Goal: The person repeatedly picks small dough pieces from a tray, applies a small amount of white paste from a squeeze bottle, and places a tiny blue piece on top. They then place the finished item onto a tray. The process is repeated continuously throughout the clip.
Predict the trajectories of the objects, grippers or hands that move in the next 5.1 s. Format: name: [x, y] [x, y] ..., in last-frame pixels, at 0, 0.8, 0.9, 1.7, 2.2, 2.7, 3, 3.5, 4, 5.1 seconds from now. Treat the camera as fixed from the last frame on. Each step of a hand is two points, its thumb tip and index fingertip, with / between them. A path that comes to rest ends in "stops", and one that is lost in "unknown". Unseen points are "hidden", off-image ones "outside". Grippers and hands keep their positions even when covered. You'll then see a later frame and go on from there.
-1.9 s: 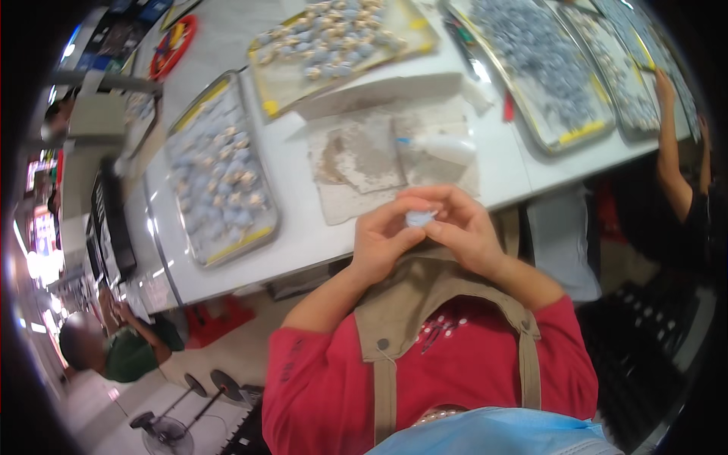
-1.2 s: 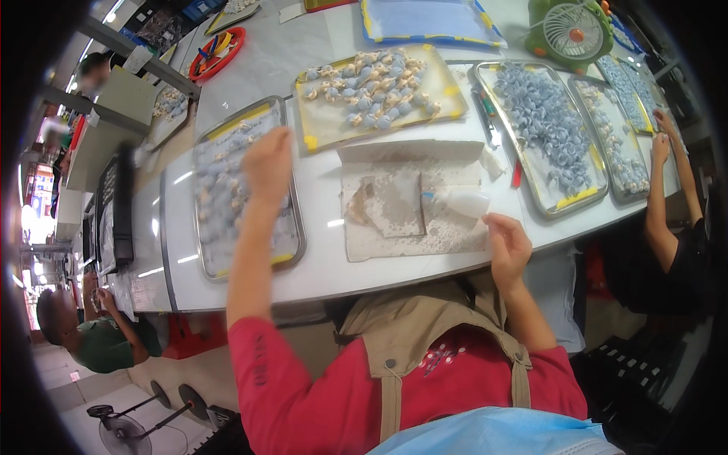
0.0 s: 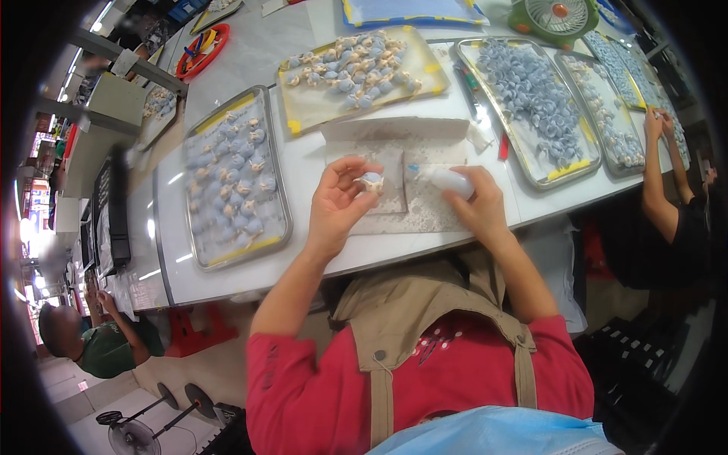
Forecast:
white squeeze bottle with blue tip: [448, 180] [451, 194] [451, 195] [452, 195] [478, 212] [478, 241] [471, 245] [470, 245] [474, 239] [444, 174]
small blue and cream figurine: [371, 182] [395, 210] [398, 216] [408, 225] [411, 230] [412, 235] [410, 239] [410, 239] [413, 236] [414, 233]
left hand: [373, 198]/[362, 160] [388, 218]/[392, 194] [390, 223]/[396, 199] [405, 234]/[407, 213] [415, 240]/[413, 212] [418, 248]/[413, 221] [417, 252]/[412, 225] [416, 252]/[411, 224] [414, 244]/[412, 223] [414, 241]/[414, 219]
right hand: [451, 192]/[458, 170] [450, 208]/[455, 188] [450, 207]/[454, 187] [451, 207]/[458, 187] [478, 219]/[485, 201] [468, 251]/[487, 231] [459, 255]/[480, 233] [458, 252]/[478, 233] [461, 246]/[481, 228] [541, 124]/[543, 120]

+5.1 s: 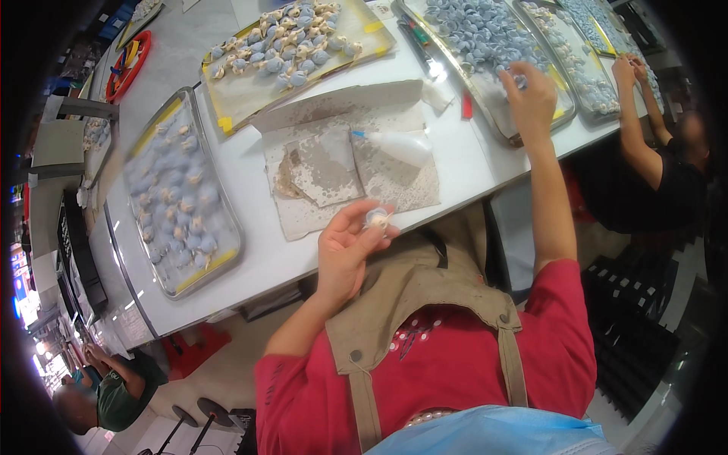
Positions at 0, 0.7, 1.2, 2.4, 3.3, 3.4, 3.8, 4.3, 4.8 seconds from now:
small blue and cream figurine: [377, 218] [383, 215] [375, 212] [387, 224] [389, 232] [389, 238] [393, 250] [389, 245] hidden
tiny blue cap piece: [519, 81] [495, 67] [379, 206] [391, 220] [390, 227] [390, 232] [394, 249] [389, 244] hidden
left hand: [378, 228]/[374, 202] [384, 226]/[379, 199] [385, 225]/[376, 190] [391, 232]/[389, 205] [393, 248]/[388, 211] [395, 250]/[392, 214] [395, 258]/[399, 235] [391, 256]/[398, 235] [198, 228]/[186, 212]
right hand: [507, 75]/[509, 70] [502, 80]/[493, 68] [401, 208]/[391, 198] [407, 229]/[406, 219] [400, 244]/[390, 205] [401, 248]/[382, 211] [401, 257]/[382, 226] [394, 253]/[378, 221] [434, 152]/[435, 137]

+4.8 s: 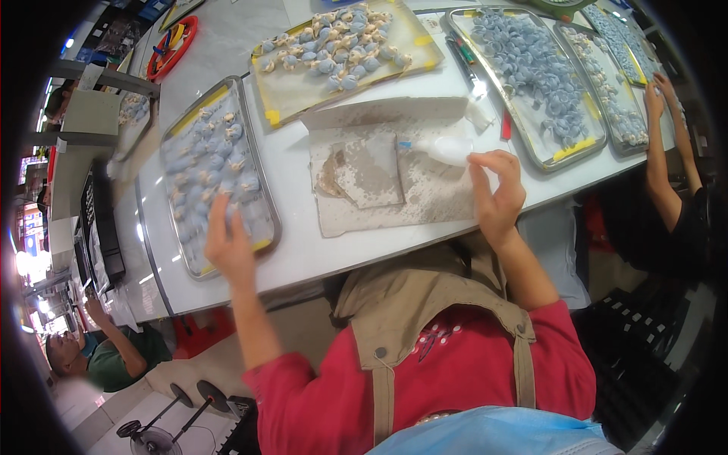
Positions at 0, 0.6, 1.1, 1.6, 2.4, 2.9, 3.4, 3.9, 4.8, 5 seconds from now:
white squeeze bottle with blue tip: [446, 149] [446, 149] [463, 167] [485, 240] [484, 236] [481, 232] [448, 161] [449, 151] stops
small blue and cream figurine: hidden [329, 75] [379, 221] [408, 232] [410, 232] [407, 232] [399, 225] [408, 224] [415, 225] [417, 227]
tiny blue cap piece: hidden hidden hidden hidden hidden hidden hidden [527, 94] [420, 221] [422, 223]
left hand: [236, 211]/[226, 194] [331, 84]/[336, 69] [381, 227]/[375, 193] [416, 245]/[409, 216] [418, 244]/[408, 216] [412, 241]/[405, 216] [406, 238]/[397, 211] [416, 239]/[408, 210] [421, 238]/[417, 207] [423, 238]/[421, 208]
right hand: [475, 168]/[478, 154] [467, 155]/[474, 132] [459, 181]/[471, 160] [473, 245]/[495, 223] [469, 244]/[492, 223] [469, 234]/[489, 214] [474, 149]/[481, 142] [522, 95]/[526, 95] [437, 237]/[438, 228] [441, 238]/[439, 230]

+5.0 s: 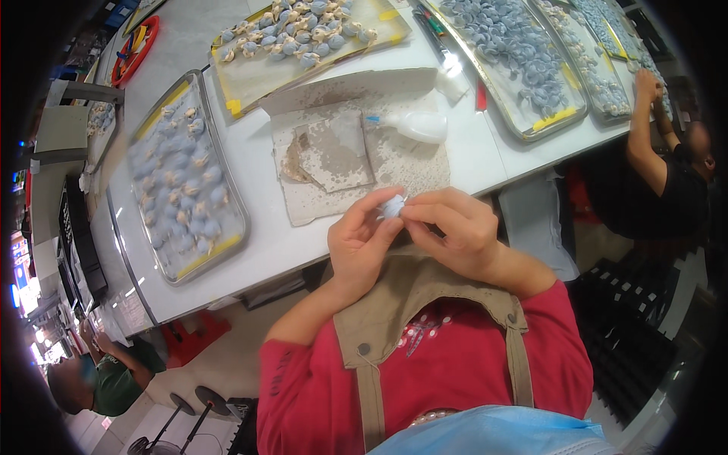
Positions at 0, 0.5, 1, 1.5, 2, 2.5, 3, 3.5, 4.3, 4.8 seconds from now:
small blue and cream figurine: [390, 208] [402, 211] [404, 224] [289, 202] hidden hidden hidden hidden hidden hidden
tiny blue cap piece: [395, 204] [402, 209] [406, 221] [290, 199] hidden hidden hidden hidden hidden hidden
left hand: [398, 219]/[393, 187] [400, 227]/[401, 196] [403, 236]/[405, 210] [296, 211]/[281, 193] [369, 204]/[361, 191] [405, 209]/[404, 187] [397, 205]/[398, 190] [386, 193]/[394, 177] [355, 155]/[373, 129] [351, 158]/[378, 130]
right hand: [417, 218]/[414, 210] [415, 224]/[401, 177] [412, 236]/[393, 203] [391, 188]/[372, 178] [405, 180]/[385, 166] [412, 187]/[395, 172] [404, 191]/[387, 175] [401, 172]/[382, 156] [396, 155]/[380, 124] [391, 174]/[385, 128]

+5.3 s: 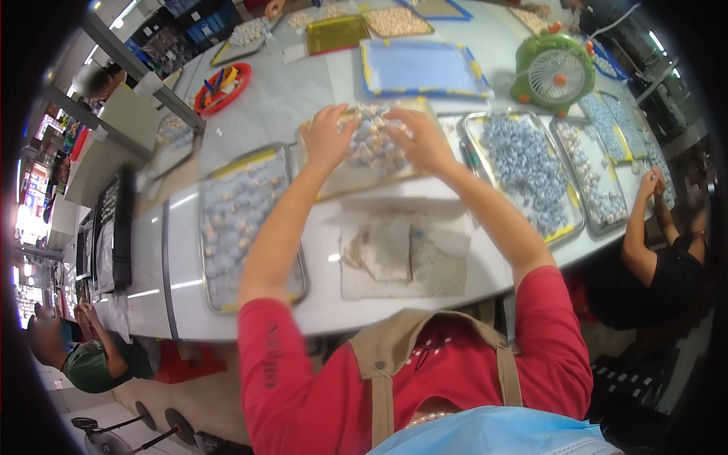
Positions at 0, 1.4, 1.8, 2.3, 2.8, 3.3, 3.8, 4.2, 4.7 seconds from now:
left hand: [359, 123]/[349, 109] [351, 144]/[343, 137] [351, 166]/[349, 152] [388, 236]/[392, 235] [400, 265]/[405, 267] [350, 278]/[356, 284] [325, 290]/[337, 290] [322, 200]/[322, 189] [327, 157]/[317, 147]
right hand: [392, 130]/[393, 117] [396, 124]/[396, 112] [389, 186]/[371, 155] [437, 258]/[410, 253] [442, 286]/[420, 277] [388, 307]/[364, 294] [377, 317]/[356, 309] [433, 288]/[432, 275] [473, 240]/[475, 230]

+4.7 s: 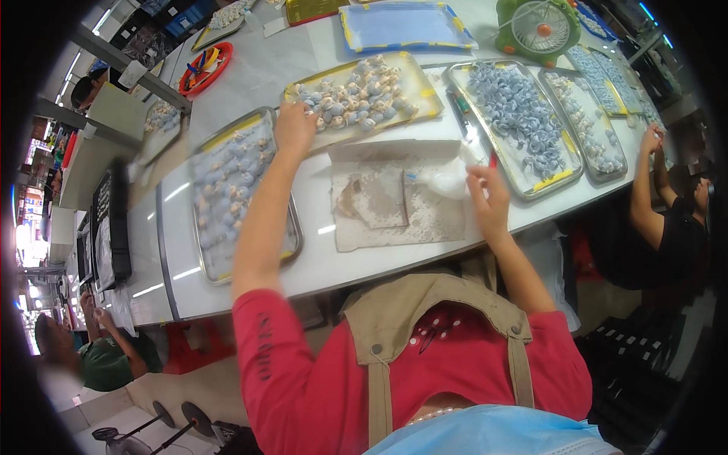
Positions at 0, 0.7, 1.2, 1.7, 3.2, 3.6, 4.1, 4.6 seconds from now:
white squeeze bottle with blue tip: [446, 183] [446, 178] [444, 189] [459, 186] [464, 238] stops
small blue and cream figurine: [305, 108] [325, 223] [415, 240] [407, 226] [409, 239] stops
left hand: [314, 114]/[304, 107] [321, 226]/[320, 216] [417, 252]/[416, 232] [411, 237]/[408, 214] [417, 250]/[410, 227] stops
right hand: [470, 181]/[470, 171] [449, 191]/[453, 166] [444, 201]/[449, 184] [457, 196]/[460, 182] [452, 247]/[470, 227] stops

